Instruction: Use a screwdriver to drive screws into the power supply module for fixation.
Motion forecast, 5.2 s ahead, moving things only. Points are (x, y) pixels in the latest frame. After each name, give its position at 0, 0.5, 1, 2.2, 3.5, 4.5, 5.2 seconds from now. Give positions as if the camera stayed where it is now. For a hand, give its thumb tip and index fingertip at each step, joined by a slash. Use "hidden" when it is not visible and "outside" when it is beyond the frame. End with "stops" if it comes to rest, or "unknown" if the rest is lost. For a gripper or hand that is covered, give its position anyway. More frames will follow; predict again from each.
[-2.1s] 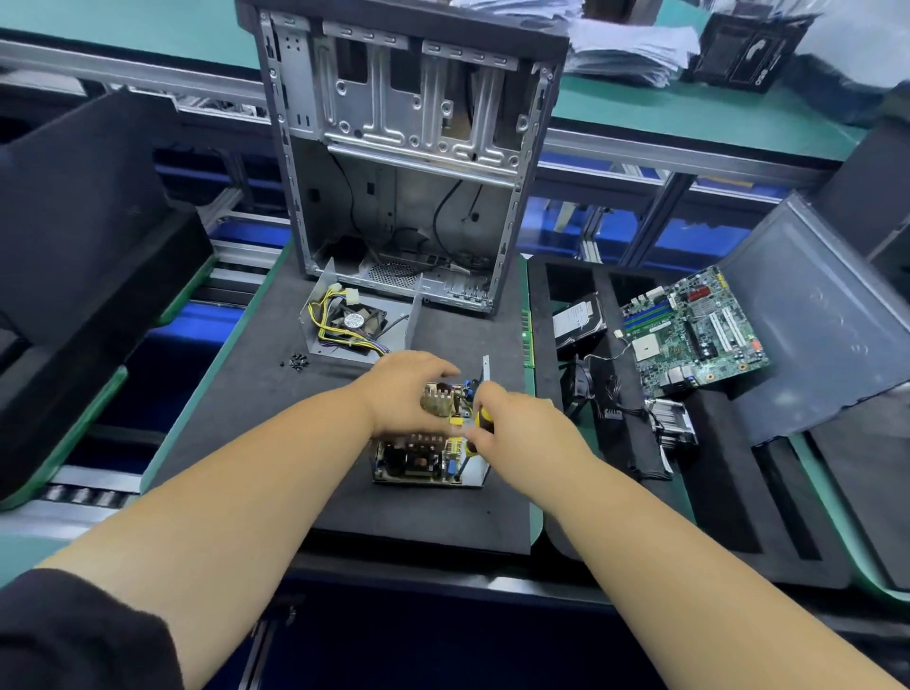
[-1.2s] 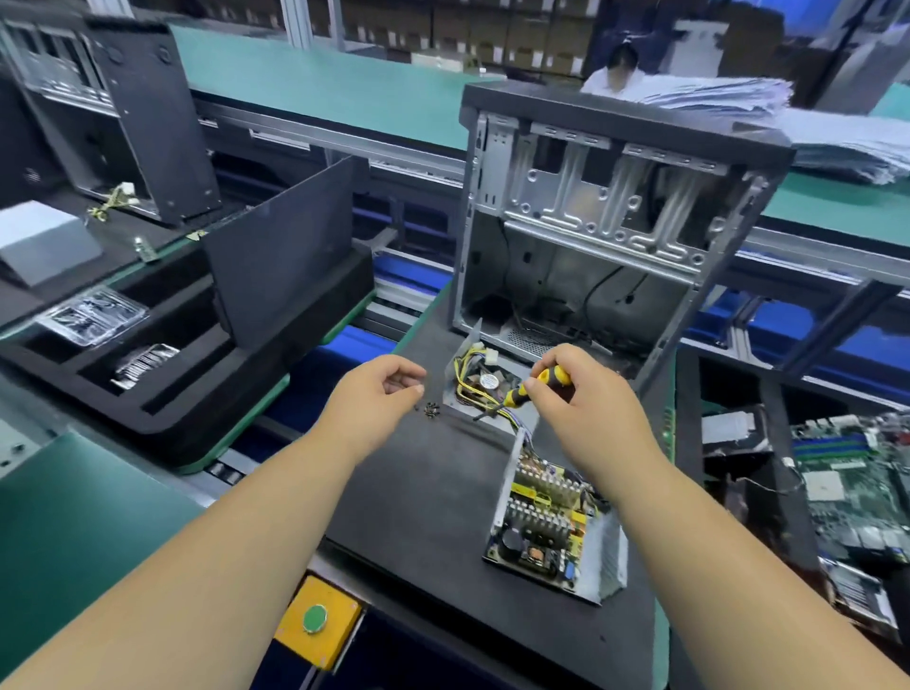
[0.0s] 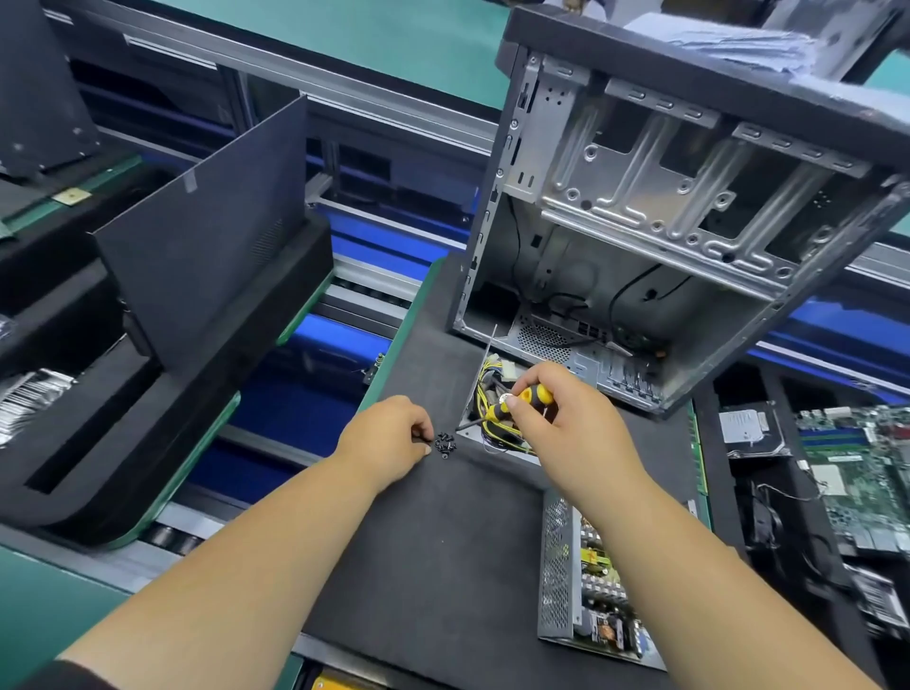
yellow and black screwdriver: (512, 403) (538, 373) (554, 375) (898, 655) (639, 656) (599, 663) (615, 649)
small black screw: (425, 440) (454, 388) (464, 387) (686, 586) outside hidden hidden
left hand: (430, 442)/(431, 439) (447, 395)/(455, 385) (457, 396)/(465, 386) (672, 591)/(705, 589) (549, 643)/(552, 550) stops
right hand: (511, 397)/(517, 399) (556, 362)/(555, 371) (570, 362)/(569, 370) outside (641, 645)/(646, 641) (609, 612)/(612, 608) (603, 616)/(607, 565)

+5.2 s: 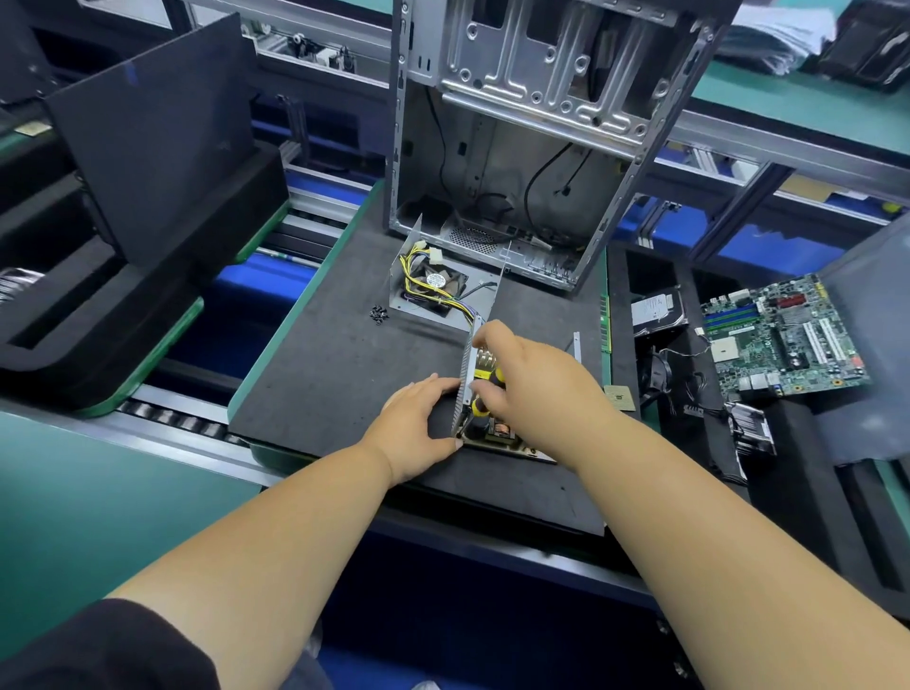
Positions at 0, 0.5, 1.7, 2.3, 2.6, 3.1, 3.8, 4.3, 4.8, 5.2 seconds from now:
right hand: (473, 374)/(478, 342) (475, 378)/(477, 347) (474, 369)/(515, 391) (490, 379)/(503, 371) (471, 378)/(490, 373) (474, 374)/(478, 351) (473, 383)/(472, 349) (474, 371)/(494, 369) (478, 377)/(489, 370) (470, 375)/(494, 376)

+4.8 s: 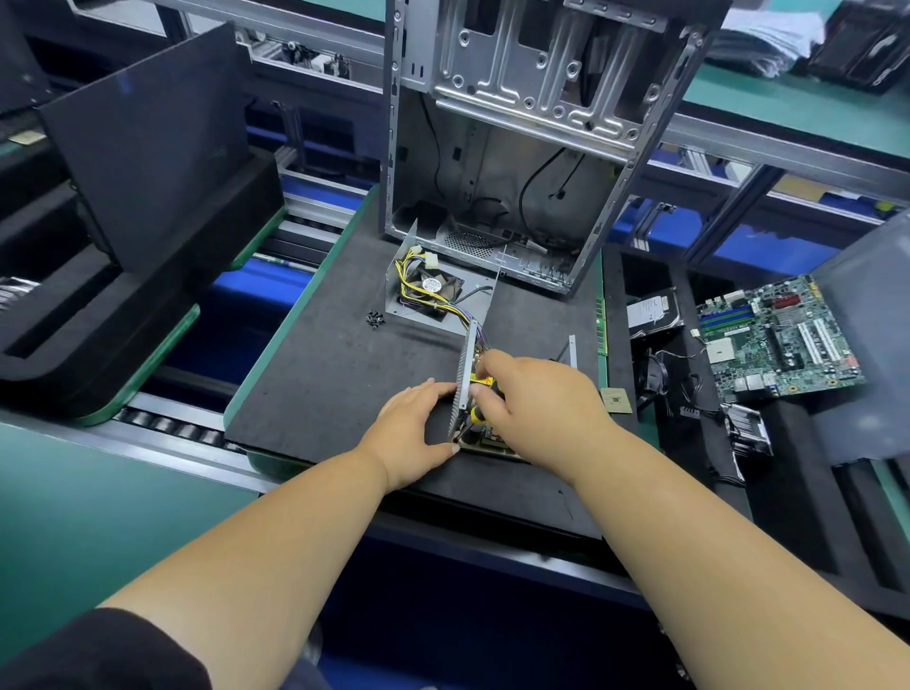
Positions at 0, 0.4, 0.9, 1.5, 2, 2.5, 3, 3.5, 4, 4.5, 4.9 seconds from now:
yellow and black screwdriver: (478, 410) (475, 411) (477, 407) (475, 398) (532, 328) (466, 276) (409, 235) (406, 234) (405, 233) (407, 222) (432, 186)
left hand: (455, 444)/(456, 384) (455, 443)/(456, 387) (456, 443)/(458, 380) (456, 445)/(457, 382) (384, 391)/(407, 357) (350, 322)/(357, 303) (354, 298)/(362, 296) (372, 306)/(373, 305) (371, 300)/(373, 305) (354, 279)/(360, 283) (354, 274)/(358, 269)
right hand: (474, 382)/(485, 374) (466, 380)/(490, 380) (468, 388)/(495, 384) (477, 372)/(499, 376) (518, 315)/(539, 328) (455, 271)/(464, 278) (401, 230)/(406, 233) (404, 231)/(408, 231) (400, 227)/(407, 232) (407, 218)/(410, 220) (440, 176)/(438, 182)

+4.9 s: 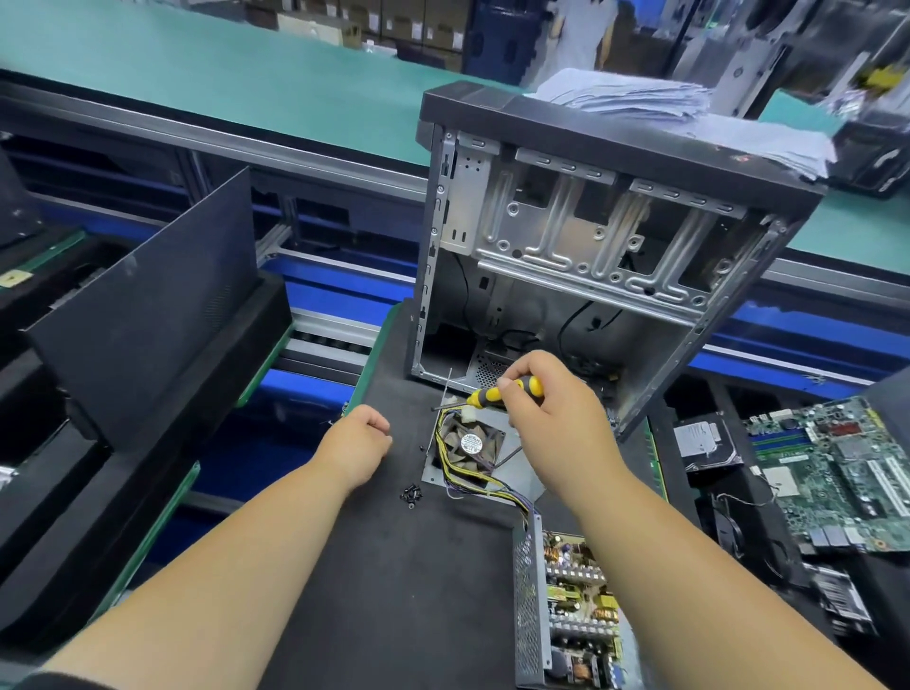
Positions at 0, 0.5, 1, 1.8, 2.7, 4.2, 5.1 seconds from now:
yellow and black screwdriver: (498, 394) (494, 390) (509, 381) (888, 613) (852, 659) (693, 576) (674, 570)
small black screw: hidden (426, 446) (429, 392) (662, 539) (746, 646) (652, 594) (635, 594)
left hand: (383, 437)/(388, 432) (422, 443)/(425, 444) (422, 394)/(428, 393) (653, 535)/(669, 541) (642, 547)/(641, 522) (629, 552)/(609, 525) (631, 556)/(609, 525)
right hand: (505, 380)/(506, 390) (505, 378)/(503, 385) (522, 370)/(519, 377) (902, 605)/outside (864, 657)/(882, 670) (687, 574)/(701, 568) (669, 564)/(683, 559)

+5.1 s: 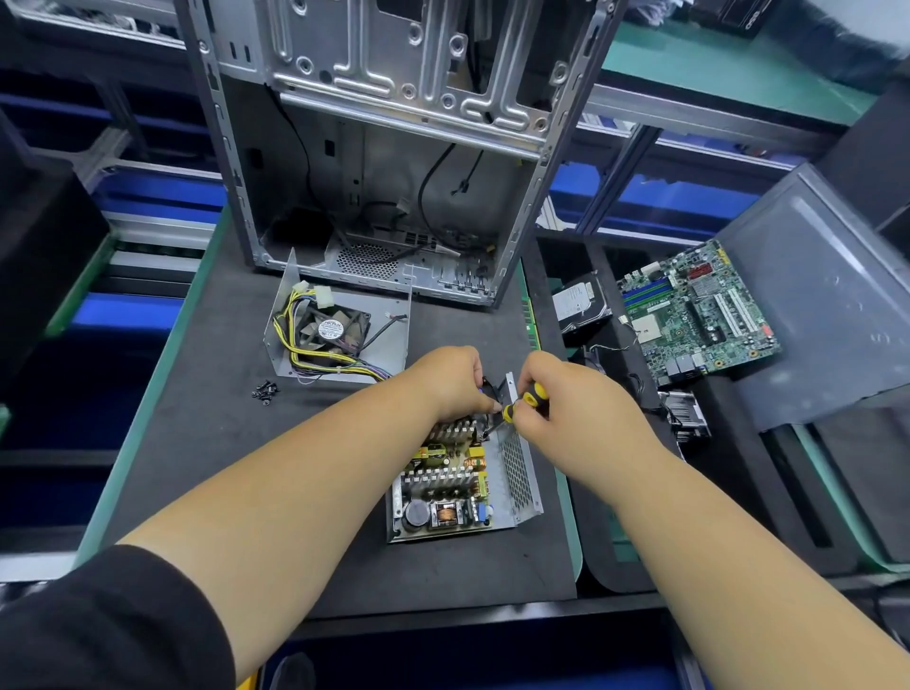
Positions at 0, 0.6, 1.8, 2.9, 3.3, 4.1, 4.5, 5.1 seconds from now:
yellow and black screwdriver: (520, 404) (521, 402) (518, 401) (512, 396) (507, 396) (506, 401) (506, 403) (504, 417)
left hand: (499, 408)/(477, 384) (494, 404)/(482, 372) (495, 405)/(481, 390) (494, 411)/(478, 394) (490, 404)/(476, 400) stops
right hand: (516, 401)/(528, 393) (518, 398)/(530, 390) (517, 396)/(525, 387) (491, 397)/(523, 390) (494, 386)/(507, 362) (495, 380)/(510, 353) (497, 382)/(509, 355) (497, 380)/(541, 397)

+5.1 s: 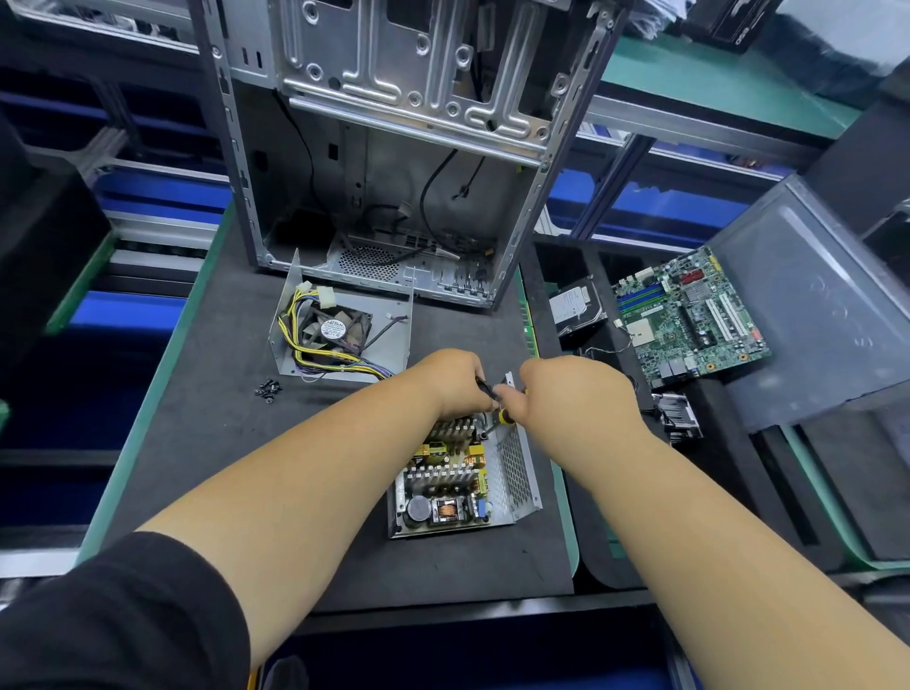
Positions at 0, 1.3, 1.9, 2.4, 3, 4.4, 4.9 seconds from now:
right hand: (498, 379)/(541, 395) (498, 376)/(532, 396) (503, 377)/(528, 384) (507, 374)/(530, 386) (506, 379)/(526, 386) (510, 396)/(523, 386) (500, 380)/(534, 378)

